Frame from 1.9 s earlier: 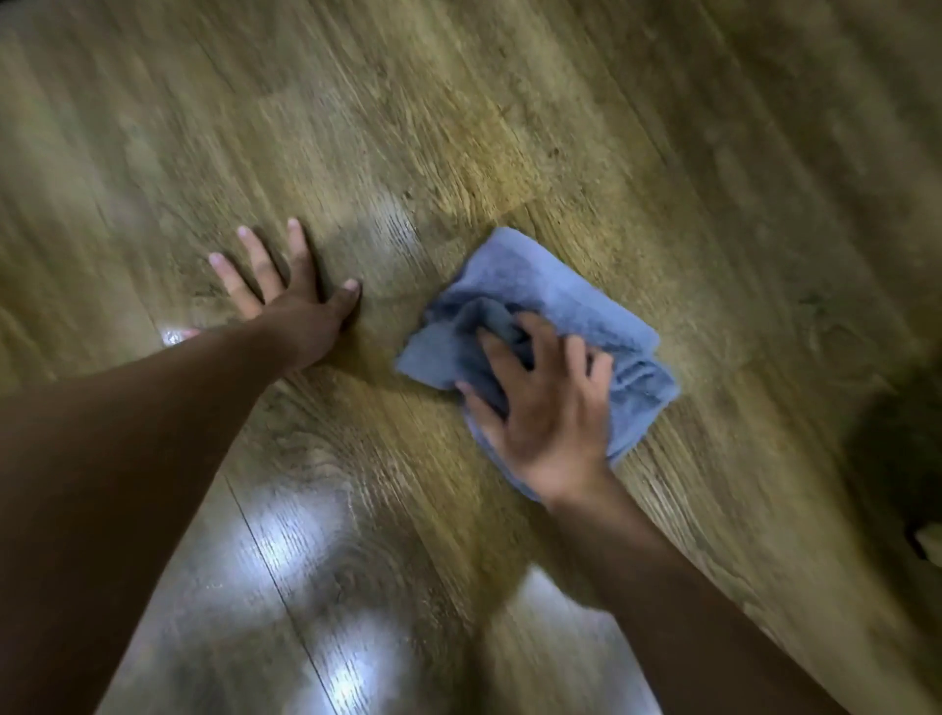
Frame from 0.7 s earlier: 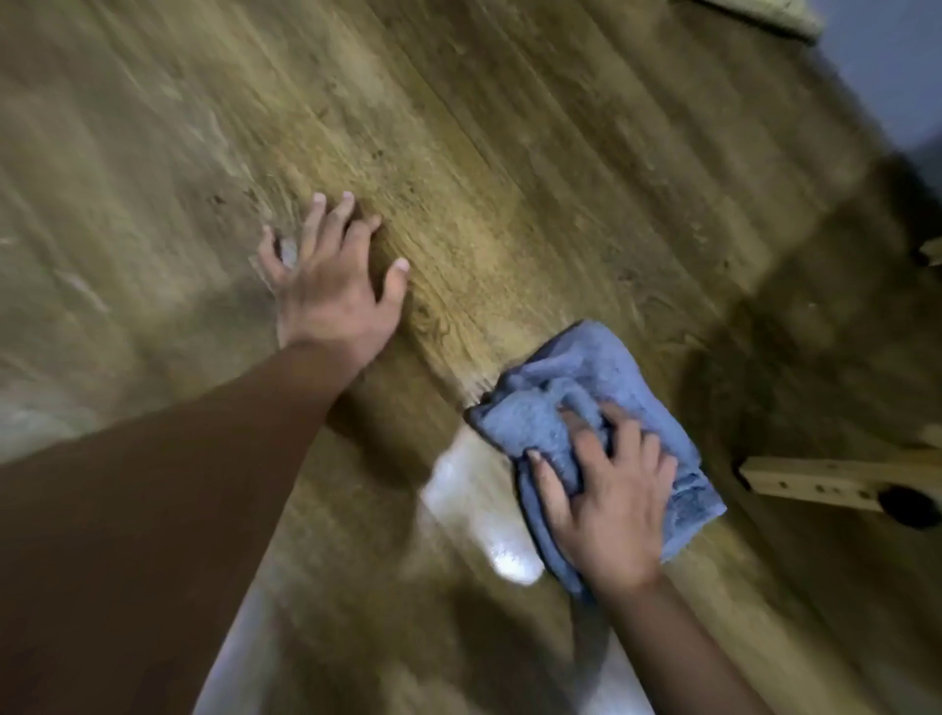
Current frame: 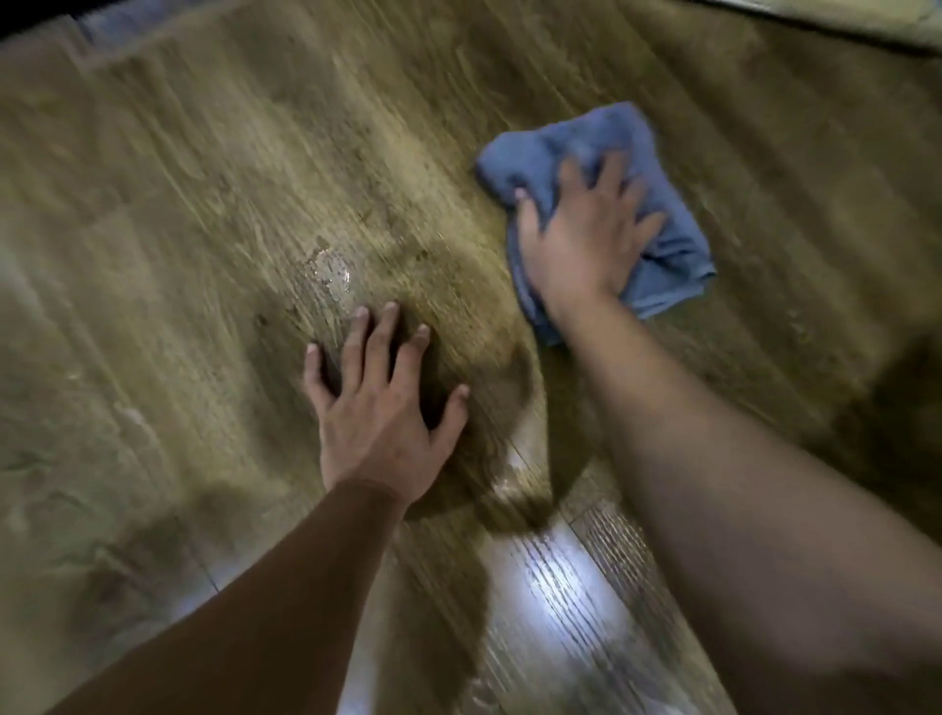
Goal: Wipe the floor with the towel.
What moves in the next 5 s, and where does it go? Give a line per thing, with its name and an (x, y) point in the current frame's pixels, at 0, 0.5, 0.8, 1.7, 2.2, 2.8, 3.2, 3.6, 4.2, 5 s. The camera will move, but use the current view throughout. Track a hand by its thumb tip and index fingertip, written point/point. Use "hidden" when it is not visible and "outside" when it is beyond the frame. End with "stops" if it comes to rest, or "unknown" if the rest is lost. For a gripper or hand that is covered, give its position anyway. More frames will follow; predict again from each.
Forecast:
blue-gray towel: (595, 218) (657, 421) (657, 422) (594, 432) (387, 223) (425, 384) (432, 458) (430, 467) (363, 330) (322, 525)
left hand: (455, 383)/(413, 335) (426, 382)/(410, 330) (429, 381)/(416, 331) (285, 416)/(154, 340) (288, 416)/(143, 335) (247, 367)/(156, 340) (289, 442)/(136, 343) (160, 403)/(74, 322) (161, 383)/(55, 327) outside
right hand: (527, 196)/(570, 171) (578, 416)/(615, 382) (585, 414)/(624, 382) (512, 433)/(549, 386) (298, 230)/(340, 197) (354, 432)/(377, 368) (357, 506)/(383, 439) (349, 507)/(382, 441) (280, 349)/(322, 305) (249, 588)/(270, 509)

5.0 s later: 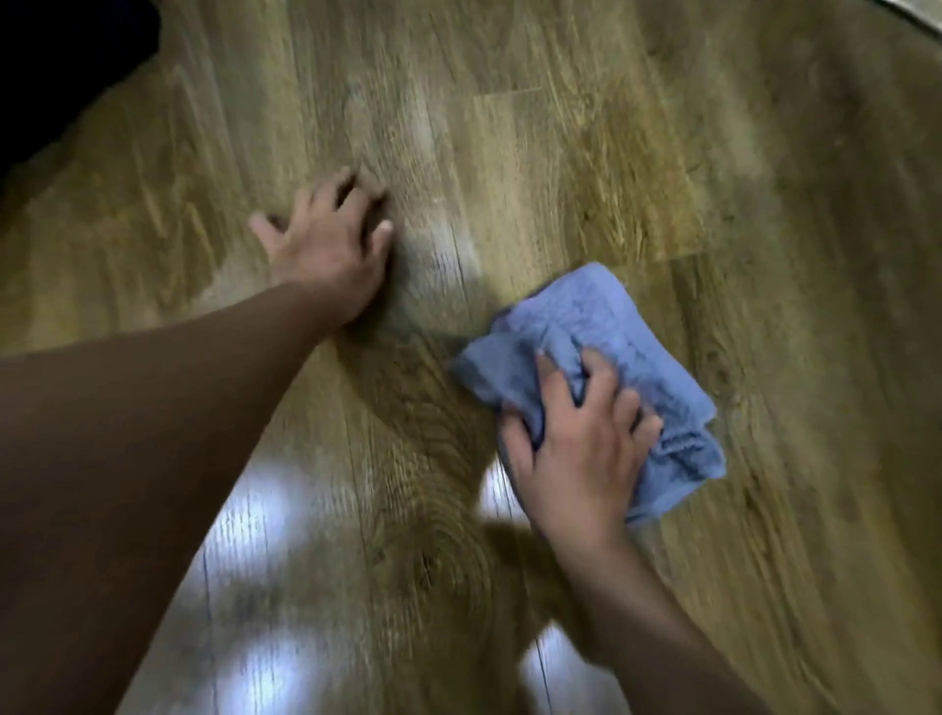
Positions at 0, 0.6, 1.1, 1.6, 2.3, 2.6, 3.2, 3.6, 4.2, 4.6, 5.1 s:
blue-gray towel: (595, 391) (516, 218) (492, 140) (753, 510) (934, 354) (774, 451) (602, 374) (472, 121) (451, 377) (351, 278) (280, 123)
left hand: (391, 215)/(376, 185) (362, 234)/(347, 194) (370, 235)/(358, 201) (664, 318)/(611, 226) (657, 392)/(626, 247) (673, 376)/(631, 251) (327, 272)/(287, 251) (327, 269)/(292, 242) (182, 272)/(176, 250) (139, 303)/(99, 276) (144, 305)/(106, 282)
right hand: (511, 416)/(548, 363) (442, 234)/(478, 200) (429, 174)/(459, 142) (685, 522)/(717, 473) (859, 327)/(913, 318) (692, 443)/(736, 408) (517, 392)/(555, 344) (402, 133)/(434, 108) (384, 425)/(408, 366) (276, 325)/(297, 273) (212, 153)/(239, 119)

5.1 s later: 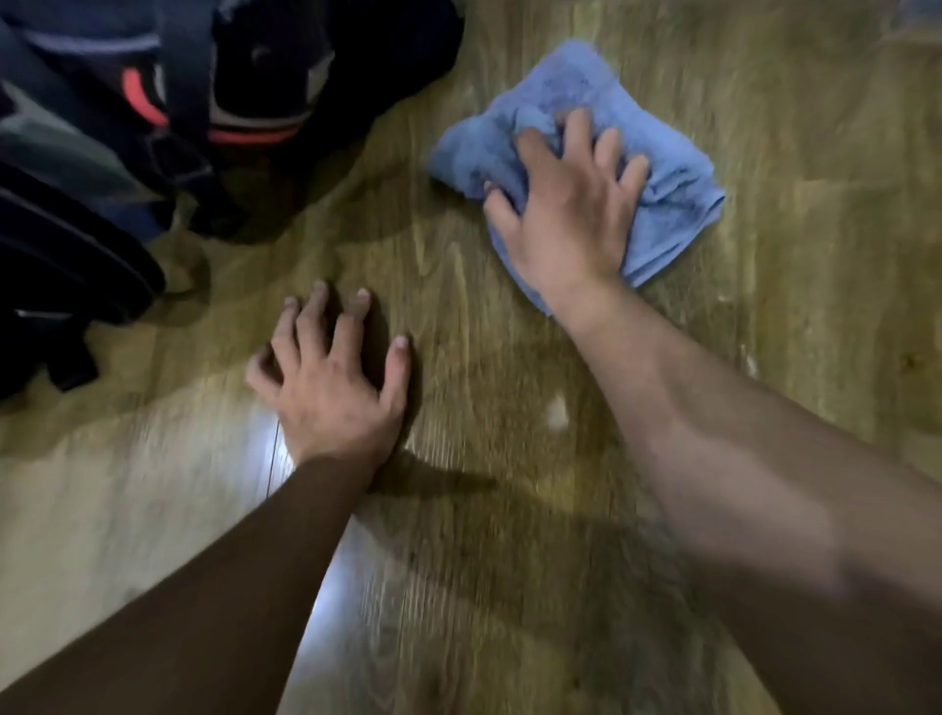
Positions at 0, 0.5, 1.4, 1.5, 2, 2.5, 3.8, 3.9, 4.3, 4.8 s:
blue-gray towel: (580, 174) (590, 371) (386, 266) (383, 267) (380, 452) (368, 447) (361, 368) (332, 402) (301, 525) (310, 515)
left hand: (395, 338)/(358, 300) (382, 329)/(365, 295) (235, 419)/(196, 374) (232, 421)/(195, 377) (202, 447)/(172, 372) (132, 558)/(43, 444) (167, 547)/(56, 443) (169, 548)/(60, 444) (168, 546)/(58, 445) (154, 603)/(62, 493)
right hand: (501, 194)/(532, 158) (503, 396)/(541, 347) (308, 285)/(345, 252) (307, 292)/(342, 256) (304, 490)/(328, 429) (289, 484)/(316, 428) (278, 375)/(321, 332) (255, 420)/(292, 370) (240, 566)/(269, 501) (250, 558)/(275, 493)

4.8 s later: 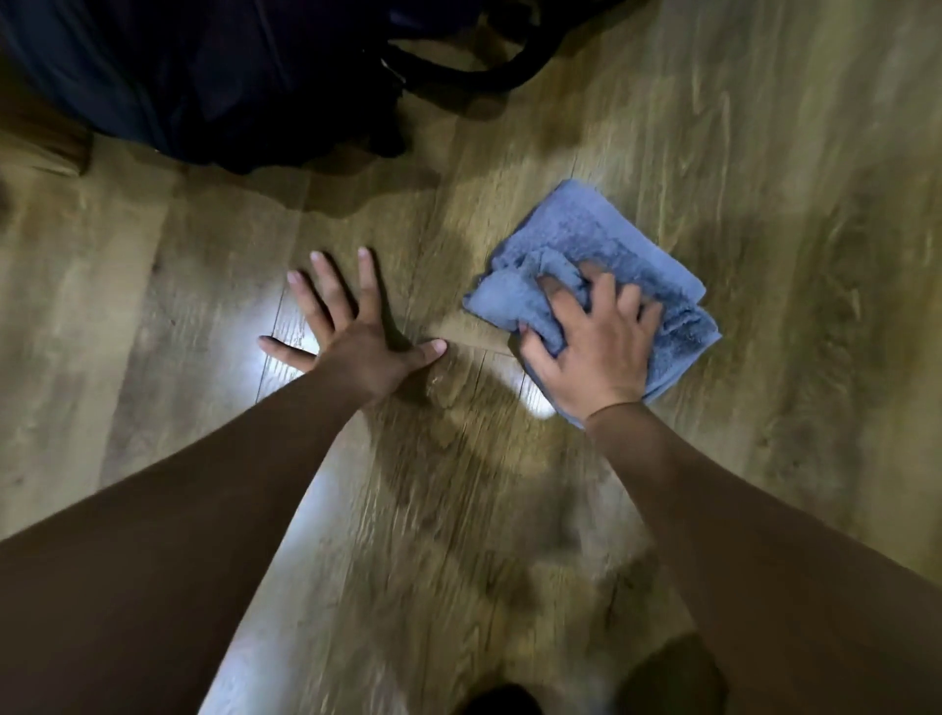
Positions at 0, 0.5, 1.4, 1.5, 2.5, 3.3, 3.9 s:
blue-gray towel: (593, 298) (595, 309) (561, 619) (562, 621) (769, 673) outside outside
left hand: (457, 351)/(370, 254) (455, 347)/(372, 264) (332, 689)/(248, 632) outside/(199, 706) outside/(553, 646) outside outside/(773, 694)
right hand: (529, 330)/(551, 282) (529, 326)/(552, 285) (497, 637)/(516, 584) (499, 635)/(521, 587) (725, 698)/(722, 622) outside outside

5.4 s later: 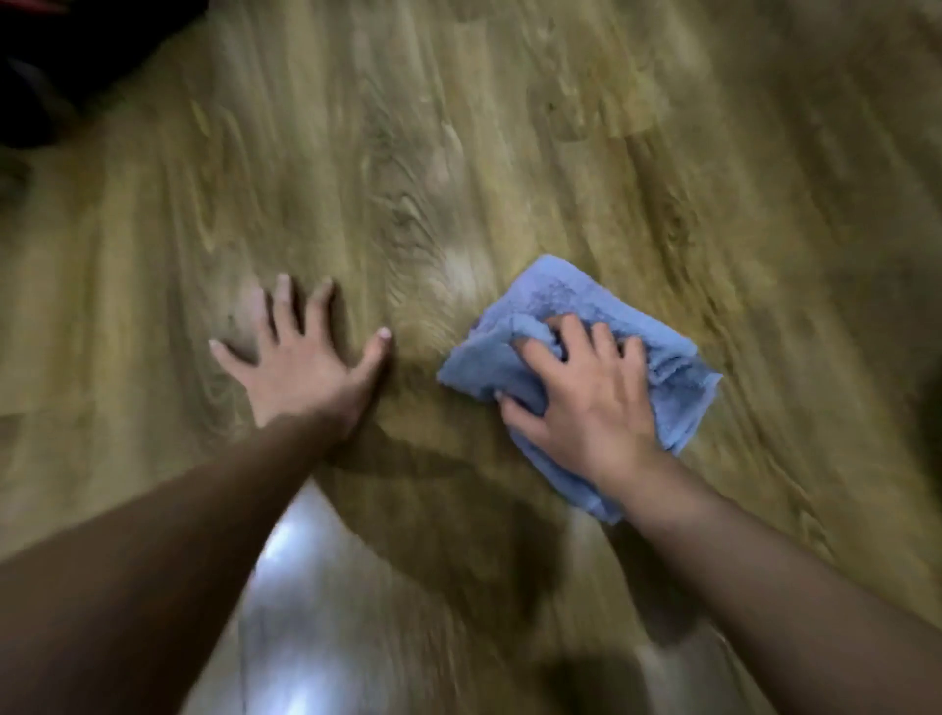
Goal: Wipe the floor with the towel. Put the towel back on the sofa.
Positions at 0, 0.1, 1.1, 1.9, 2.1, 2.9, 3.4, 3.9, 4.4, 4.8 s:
blue-gray towel: (583, 377) (555, 303) (498, 290) (488, 79) (474, 99) (411, 273) (248, 362) (185, 412) outside hidden
left hand: (380, 327)/(323, 288) (382, 326)/(324, 286) (339, 248)/(290, 211) (322, 155)/(257, 105) (324, 161)/(258, 111) (102, 310)/(55, 285) (96, 309)/(69, 294) (52, 306)/(80, 316) outside unknown
right hand: (501, 381)/(526, 342) (481, 313)/(508, 278) (431, 306)/(451, 271) (425, 74)/(464, 60) (410, 100)/(448, 78) (351, 288)/(386, 260) (183, 405)/(197, 363) (102, 358)/(135, 358) outside unknown

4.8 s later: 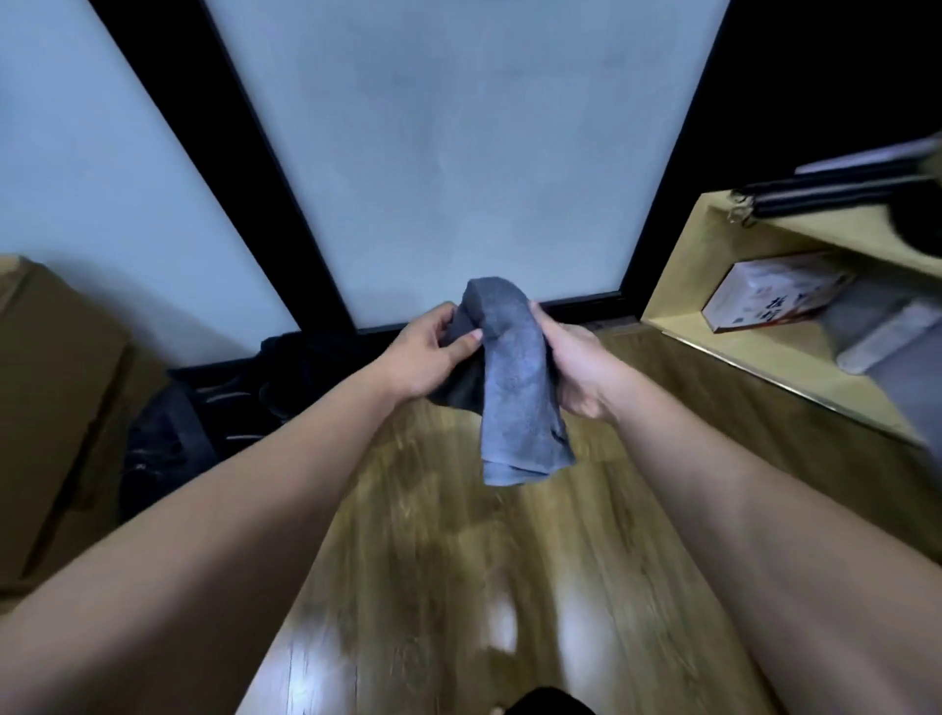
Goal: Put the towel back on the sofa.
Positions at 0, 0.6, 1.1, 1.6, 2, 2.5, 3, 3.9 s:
blue-gray towel: (506, 377) outside hidden hidden hidden hidden hidden hidden

